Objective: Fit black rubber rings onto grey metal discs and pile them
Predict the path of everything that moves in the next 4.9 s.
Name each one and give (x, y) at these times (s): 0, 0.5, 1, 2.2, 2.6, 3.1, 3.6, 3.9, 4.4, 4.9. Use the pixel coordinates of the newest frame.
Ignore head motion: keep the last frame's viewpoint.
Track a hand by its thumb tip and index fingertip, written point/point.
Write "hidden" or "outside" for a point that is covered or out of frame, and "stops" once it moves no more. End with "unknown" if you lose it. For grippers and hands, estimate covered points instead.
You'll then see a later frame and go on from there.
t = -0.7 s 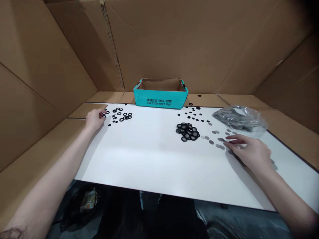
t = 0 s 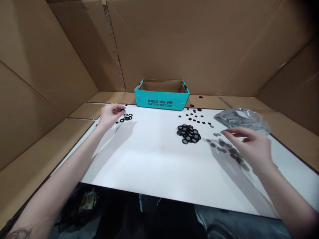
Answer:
black rubber ring: (123, 110) (167, 130) (168, 135) (168, 141) (168, 142) (167, 142) (167, 143) (167, 139) (167, 142) (167, 138)
grey metal disc: (222, 133) (168, 132) (168, 135) (168, 142) (168, 142) (167, 142) (167, 143) (167, 140) (167, 142) (167, 139)
left hand: (125, 113)/(126, 110) (169, 134)/(171, 129) (169, 136)/(171, 128) (170, 143)/(168, 135) (170, 143)/(167, 135) (168, 143)/(167, 138) (167, 145)/(170, 139) (170, 141)/(169, 134) (170, 144)/(170, 138) (170, 139)/(170, 133)
right hand: (221, 132)/(223, 135) (166, 132)/(171, 132) (168, 133)/(171, 131) (170, 143)/(178, 138) (169, 144)/(178, 138) (168, 143)/(180, 141) (169, 144)/(178, 142) (170, 140)/(178, 138) (171, 140)/(182, 140) (171, 139)/(178, 137)

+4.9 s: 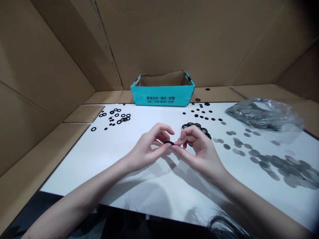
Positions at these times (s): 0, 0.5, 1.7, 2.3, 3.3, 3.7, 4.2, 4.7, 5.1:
left hand: (172, 145)/(172, 136) (168, 151)/(176, 140) (168, 150)/(174, 141) (170, 150)/(174, 143) (176, 154)/(179, 136) (168, 148)/(171, 134) (174, 150)/(175, 135) (178, 155)/(181, 134) (172, 145)/(172, 131)

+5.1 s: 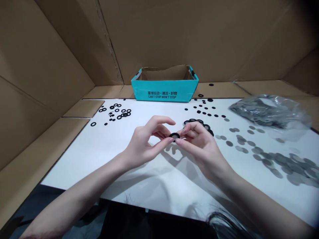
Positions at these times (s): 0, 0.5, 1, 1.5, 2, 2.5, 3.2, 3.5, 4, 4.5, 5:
black rubber ring: (174, 136) (174, 143) (175, 141) (175, 142) (198, 124) hidden hidden hidden hidden hidden hidden
grey metal disc: (174, 137) (174, 143) (175, 141) (176, 143) (198, 124) hidden hidden hidden hidden hidden hidden
black rubber ring: hidden hidden hidden hidden hidden hidden hidden (114, 108) (161, 132) (166, 137) (167, 138)
grey metal disc: hidden hidden hidden hidden hidden hidden hidden (238, 137) (184, 129) (167, 139) (168, 139)
left hand: (174, 141)/(175, 126) (171, 144)/(179, 136) (177, 146)/(179, 132) (171, 144)/(172, 131) (121, 105)/(120, 99) (114, 113)/(118, 106) (116, 112)/(119, 106) (119, 110)/(120, 108) (162, 133)/(160, 127) (168, 141)/(168, 135) (171, 143)/(170, 137)
right hand: (174, 139)/(187, 134) (176, 144)/(182, 135) (175, 141)/(183, 132) (176, 139)/(179, 134) (201, 124)/(199, 123) (253, 134)/(241, 123) (239, 137)/(234, 133) (241, 135)/(240, 133) (185, 130)/(189, 123) (168, 136)/(173, 132) (169, 139)/(171, 132)

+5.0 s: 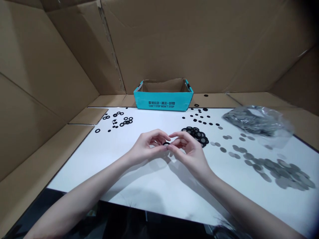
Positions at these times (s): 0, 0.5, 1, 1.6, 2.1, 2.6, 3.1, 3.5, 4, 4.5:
black rubber ring: (166, 143) (165, 145) (167, 145) (166, 148) (165, 149) (164, 150) (167, 147) stops
grey metal disc: (167, 145) (165, 146) (167, 145) (166, 149) (165, 149) (164, 151) (167, 148) stops
left hand: (170, 148)/(169, 143) (169, 149)/(167, 140) (168, 145)/(165, 133) (167, 148)/(163, 137) (167, 149)/(162, 138) (166, 152)/(168, 143) (169, 150)/(166, 140) (167, 151)/(170, 143) (168, 151)/(168, 141) (169, 147)/(168, 139)
right hand: (168, 145)/(170, 139) (168, 147)/(170, 139) (168, 146)/(172, 139) (169, 148)/(177, 144) (169, 148)/(178, 146) (167, 150)/(173, 145) (170, 147)/(182, 146) (170, 148)/(174, 145) (171, 146)/(181, 144) (169, 147)/(176, 142)

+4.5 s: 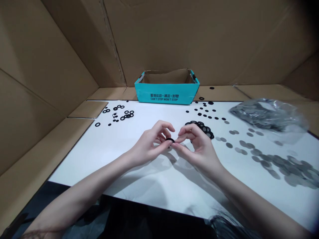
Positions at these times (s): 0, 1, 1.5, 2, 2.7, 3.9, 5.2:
left hand: (172, 142)/(172, 134) (169, 146)/(175, 138) (174, 146)/(174, 133) (173, 143)/(176, 131) (179, 151)/(180, 131) (172, 146)/(179, 136) (176, 147)/(175, 134)

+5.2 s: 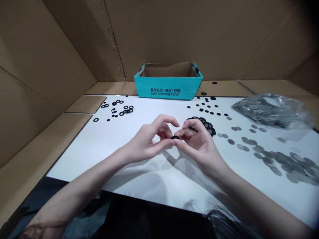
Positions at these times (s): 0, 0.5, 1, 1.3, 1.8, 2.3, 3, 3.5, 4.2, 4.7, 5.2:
black rubber ring: (175, 138) (173, 139) (172, 139) (196, 121) hidden hidden hidden hidden hidden hidden hidden
grey metal disc: (175, 139) (173, 140) (172, 139) (196, 121) hidden hidden hidden hidden hidden hidden hidden
black rubber ring: hidden hidden hidden hidden hidden (127, 104) (132, 107) (138, 110) (140, 114) (165, 121) (169, 132)
grey metal disc: hidden hidden hidden hidden hidden hidden hidden hidden (236, 139) (188, 127) (171, 131)
left hand: (177, 143)/(176, 130) (174, 143)/(173, 131) (176, 140)/(169, 127) (145, 112)/(144, 106) (127, 110)/(130, 109) (129, 105)/(132, 101) (136, 109)/(139, 104) (142, 114)/(144, 110) (144, 116)/(146, 113) (165, 122)/(168, 114) (173, 140)/(174, 125)
right hand: (173, 139)/(184, 132) (170, 141)/(182, 134) (171, 140)/(176, 132) (196, 124)/(195, 115) (225, 123)/(223, 119) (253, 147)/(249, 141) (245, 138)/(243, 135) (243, 137)/(243, 134) (238, 139)/(240, 135) (183, 123)/(190, 116) (165, 133)/(173, 123)

